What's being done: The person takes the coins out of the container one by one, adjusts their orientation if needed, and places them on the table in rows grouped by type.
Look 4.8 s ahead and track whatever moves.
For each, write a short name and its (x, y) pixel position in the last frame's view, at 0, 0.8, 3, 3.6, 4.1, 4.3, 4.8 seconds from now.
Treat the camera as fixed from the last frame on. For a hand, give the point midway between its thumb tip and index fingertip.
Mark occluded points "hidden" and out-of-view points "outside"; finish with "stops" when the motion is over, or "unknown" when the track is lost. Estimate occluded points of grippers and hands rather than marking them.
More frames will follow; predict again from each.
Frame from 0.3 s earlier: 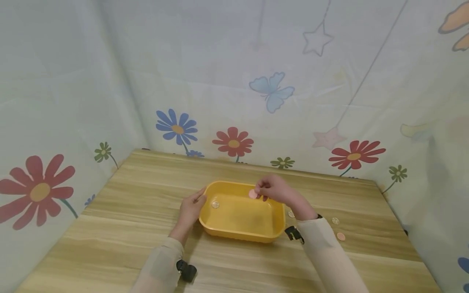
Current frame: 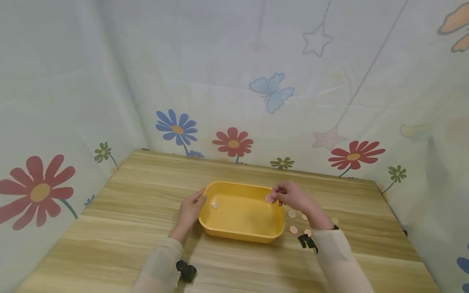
copper coin: (269, 199) (315, 216) hidden hidden (358, 239) stops
right hand: (266, 196) (311, 212) unknown

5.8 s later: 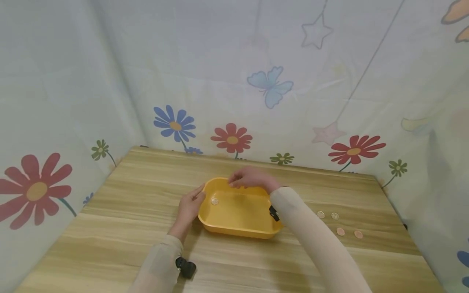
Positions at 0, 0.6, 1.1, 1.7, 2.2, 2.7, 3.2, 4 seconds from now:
silver coin: (215, 200) (215, 200) (215, 200) (215, 200) (218, 198) (232, 191) (253, 198) (293, 210)
right hand: (225, 184) (214, 196) (211, 199) (212, 201) (215, 194) (229, 188) (250, 194) (287, 205)

